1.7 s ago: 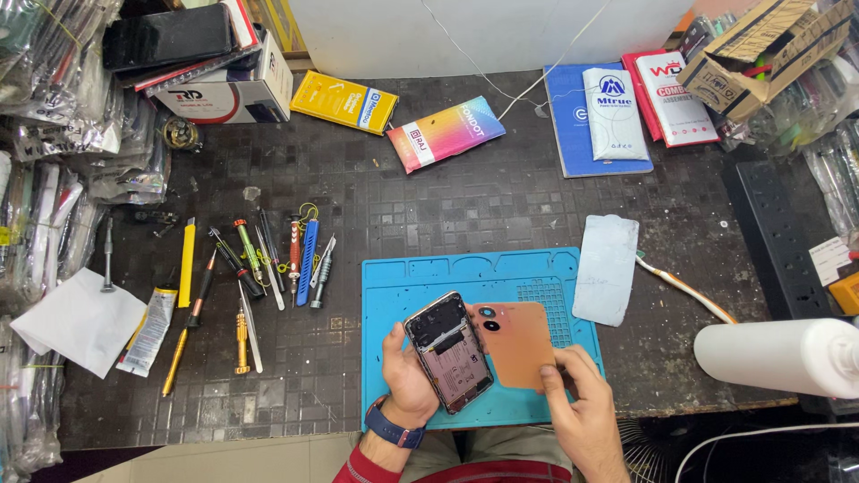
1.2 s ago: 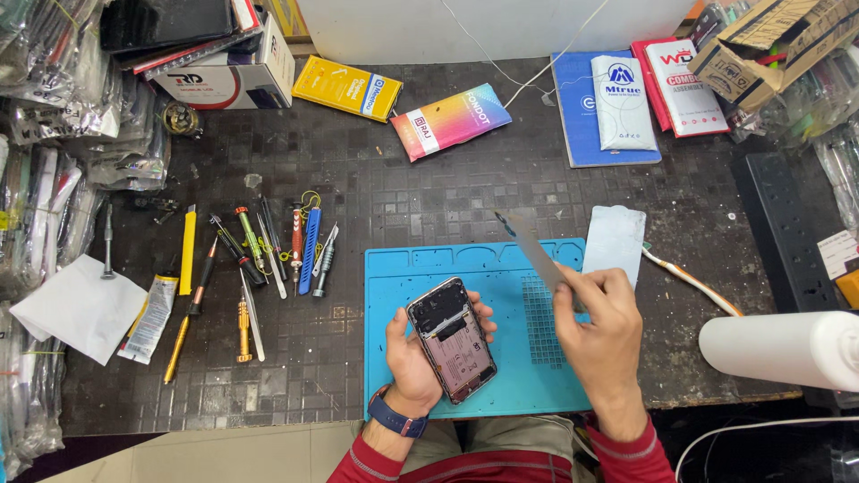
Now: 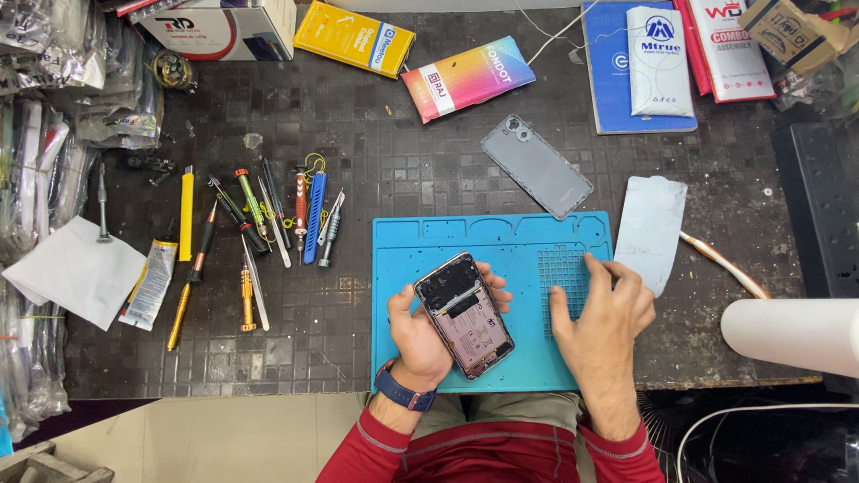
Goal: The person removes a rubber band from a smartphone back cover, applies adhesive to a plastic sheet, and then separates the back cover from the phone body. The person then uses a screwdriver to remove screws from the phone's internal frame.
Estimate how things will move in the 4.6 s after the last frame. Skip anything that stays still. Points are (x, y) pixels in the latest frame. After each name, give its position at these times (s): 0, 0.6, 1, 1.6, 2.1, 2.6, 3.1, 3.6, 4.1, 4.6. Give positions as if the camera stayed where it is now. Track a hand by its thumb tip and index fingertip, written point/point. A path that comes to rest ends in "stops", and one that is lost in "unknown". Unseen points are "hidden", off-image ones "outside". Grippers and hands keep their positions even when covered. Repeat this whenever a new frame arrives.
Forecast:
opened smartphone body: (464, 315) (460, 320) (497, 332) (493, 321) stops
pale plastic sheet: (650, 233) (650, 233) (650, 233) (650, 233) (650, 233) (657, 214) (642, 235) stops
left hand: (405, 282)/(481, 266) (389, 288)/(439, 267) (425, 302)/(457, 281) (404, 327)/(401, 301) (423, 334)/(424, 312) (427, 333)/(422, 312) (426, 331)/(419, 311) (426, 331)/(418, 312) (413, 327)/(424, 307) (410, 346)/(428, 302)
right hand: (558, 293)/(591, 260) (524, 361)/(527, 322) (556, 350)/(574, 315) (586, 330)/(604, 311) (584, 319)/(617, 284) (584, 303)/(643, 275) (581, 305)/(633, 276) (578, 306)/(630, 277) (569, 315)/(603, 290) (546, 325)/(553, 297)

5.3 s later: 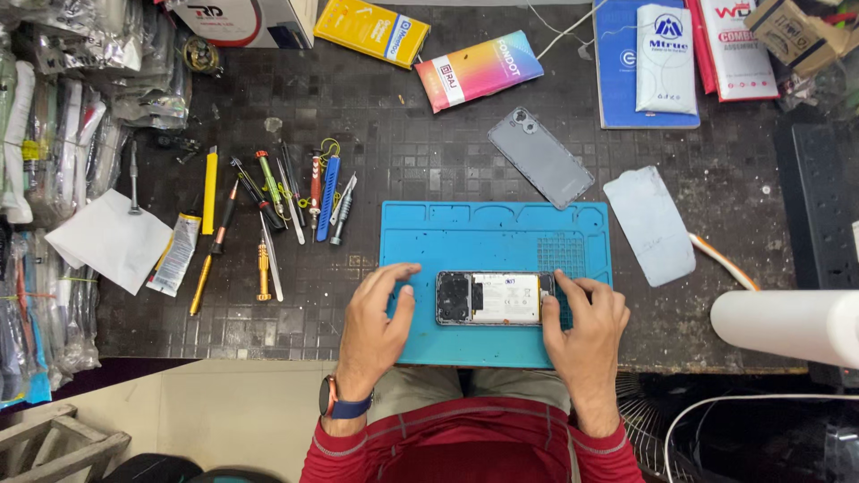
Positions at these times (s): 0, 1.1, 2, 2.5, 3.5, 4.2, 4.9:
grey precision screwdriver: (342, 216) (375, 233) (525, 333) (576, 301) (584, 287) stops
left hand: (405, 288)/(413, 266) (373, 246)/(358, 243) (533, 354)/(530, 316) (500, 316)/(490, 275) (483, 318)/(464, 253) stops
right hand: (549, 299)/(559, 274) (545, 288)/(561, 264) (509, 345)/(518, 300) (561, 306)/(577, 292) (567, 296)/(616, 276) (563, 296)/(610, 276) (562, 297)/(606, 278)

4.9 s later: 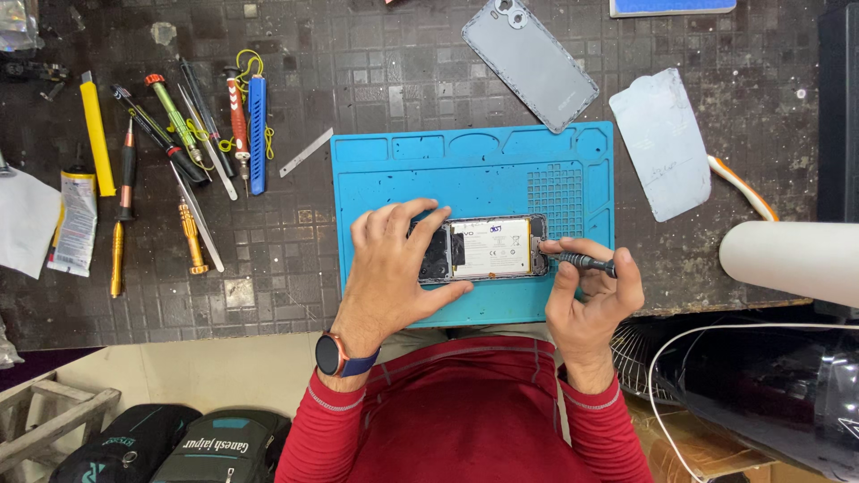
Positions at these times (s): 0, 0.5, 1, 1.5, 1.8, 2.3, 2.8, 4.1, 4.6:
right hand: (560, 260)/(618, 249) (551, 258)/(594, 248) (558, 259)/(601, 235) (566, 258)/(614, 235) (575, 255)/(613, 227) (565, 256)/(603, 233) (575, 253)/(600, 227) (561, 256)/(596, 234) (566, 253)/(606, 233)

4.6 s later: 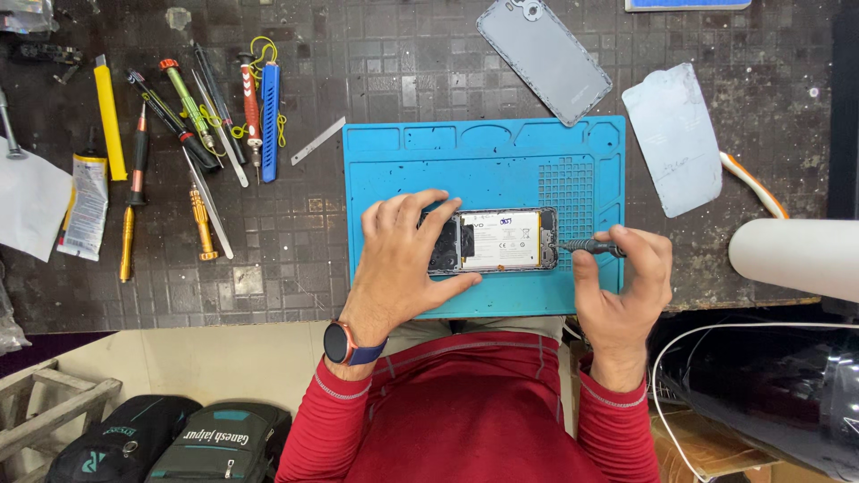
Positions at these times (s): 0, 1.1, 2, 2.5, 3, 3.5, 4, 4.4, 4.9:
right hand: (576, 249)/(617, 228) (580, 243)/(621, 216) (573, 250)/(630, 246) (575, 249)/(628, 245) (570, 248)/(628, 241) (583, 254)/(632, 245) (586, 241)/(620, 231) (590, 246)/(606, 231) (589, 254)/(628, 222)

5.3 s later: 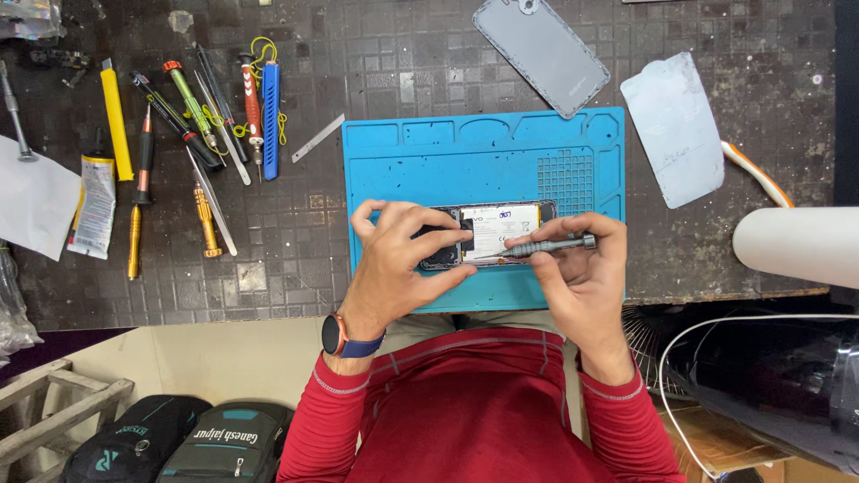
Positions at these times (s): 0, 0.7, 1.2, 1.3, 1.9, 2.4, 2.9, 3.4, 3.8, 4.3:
grey precision screwdriver: (540, 247) (619, 242) (610, 239) (610, 237) (591, 229) (584, 222) (594, 225) stops
left hand: (471, 272)/(463, 238) (460, 265)/(455, 264) stops
right hand: (535, 254)/(567, 224) (601, 237)/(664, 227) (594, 234)/(641, 223) (593, 234)/(640, 222) (575, 225)/(605, 220) (590, 232)/(596, 210) (588, 236)/(606, 202) (584, 230)/(610, 208) (595, 230)/(621, 201) (597, 243)/(626, 213)

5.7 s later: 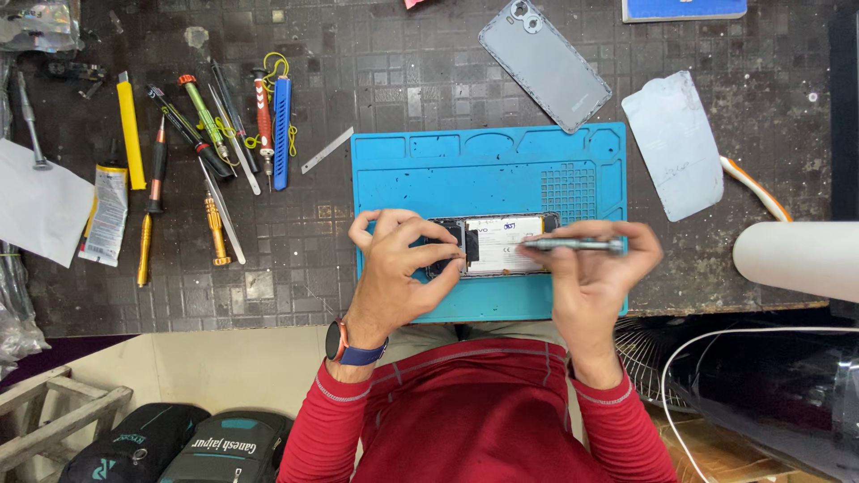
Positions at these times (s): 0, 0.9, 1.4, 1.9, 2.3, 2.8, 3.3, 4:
grey precision screwdriver: (569, 244) (615, 234) (604, 218) (605, 212) (599, 214) (591, 213) (602, 211) (599, 209)
right hand: (560, 246)/(609, 228) (597, 228)/(641, 223) (578, 213)/(607, 208) (585, 210)/(604, 203) (582, 216)/(601, 206) (578, 218)/(593, 198) (584, 217)/(605, 194) (586, 222)/(620, 191)

